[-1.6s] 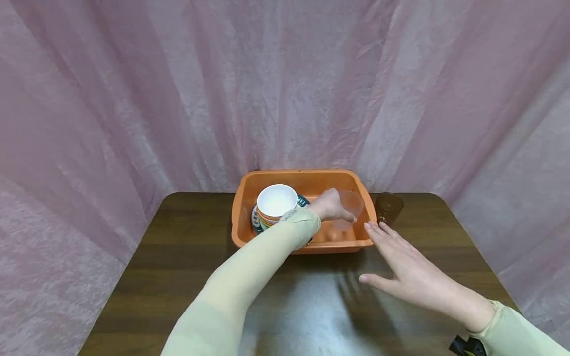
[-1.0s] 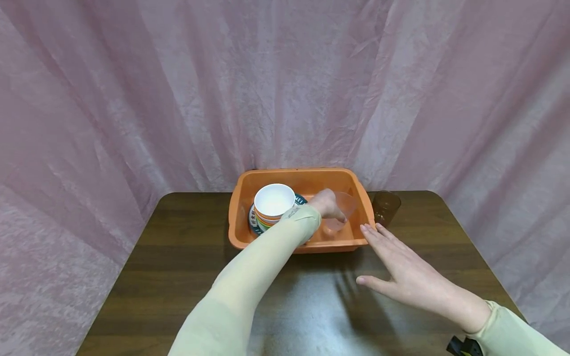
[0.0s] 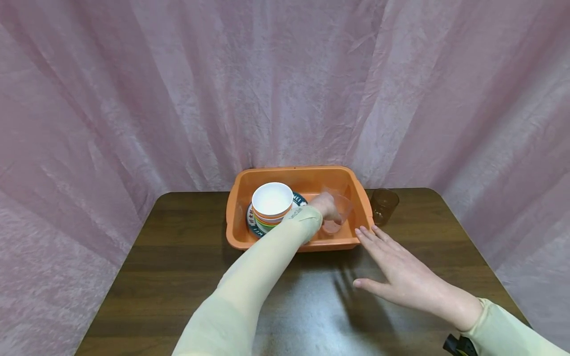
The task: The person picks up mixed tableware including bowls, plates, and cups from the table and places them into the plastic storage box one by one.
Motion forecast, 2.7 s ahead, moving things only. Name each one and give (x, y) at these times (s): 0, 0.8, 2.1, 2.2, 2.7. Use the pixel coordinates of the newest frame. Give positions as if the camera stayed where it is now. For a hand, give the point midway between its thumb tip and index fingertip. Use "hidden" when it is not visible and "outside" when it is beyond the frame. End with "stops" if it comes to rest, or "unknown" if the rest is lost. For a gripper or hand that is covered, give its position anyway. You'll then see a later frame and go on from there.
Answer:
left hand: (334, 217) (332, 213) (312, 194) (305, 203) (269, 244)
right hand: (352, 254) (351, 256) (360, 242) (360, 241) (350, 246)

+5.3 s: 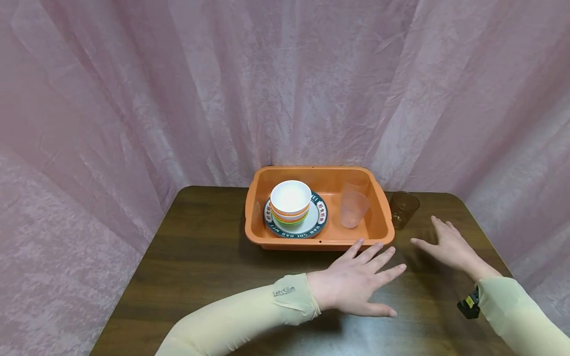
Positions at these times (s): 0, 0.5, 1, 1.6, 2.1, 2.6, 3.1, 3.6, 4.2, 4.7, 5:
transparent brown cup: (403, 210) (403, 210) (403, 208) (403, 208) (404, 208) (422, 211) (430, 209) (407, 210) (357, 223) (337, 228) (332, 228)
right hand: (419, 226) (407, 222) (399, 218) (396, 216) (394, 218) (411, 219) (419, 215) (396, 216) (349, 233) (329, 237) (324, 238)

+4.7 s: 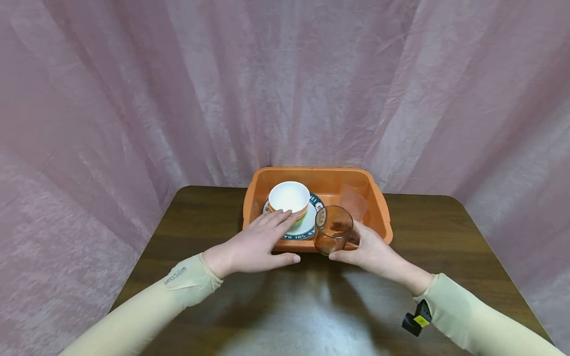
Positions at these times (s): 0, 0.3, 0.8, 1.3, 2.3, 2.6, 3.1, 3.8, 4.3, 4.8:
transparent brown cup: (334, 229) (329, 229) (327, 228) (329, 229) (337, 215) (342, 212) (345, 217) (343, 221) (340, 224) (338, 225)
left hand: (298, 234) (313, 226) (323, 230) (329, 230) (339, 219) (341, 218) (347, 218) (339, 226) (332, 226) (328, 227)
right hand: (326, 238) (321, 239) (318, 241) (324, 240) (361, 241) (363, 244) (364, 247) (356, 267) stops

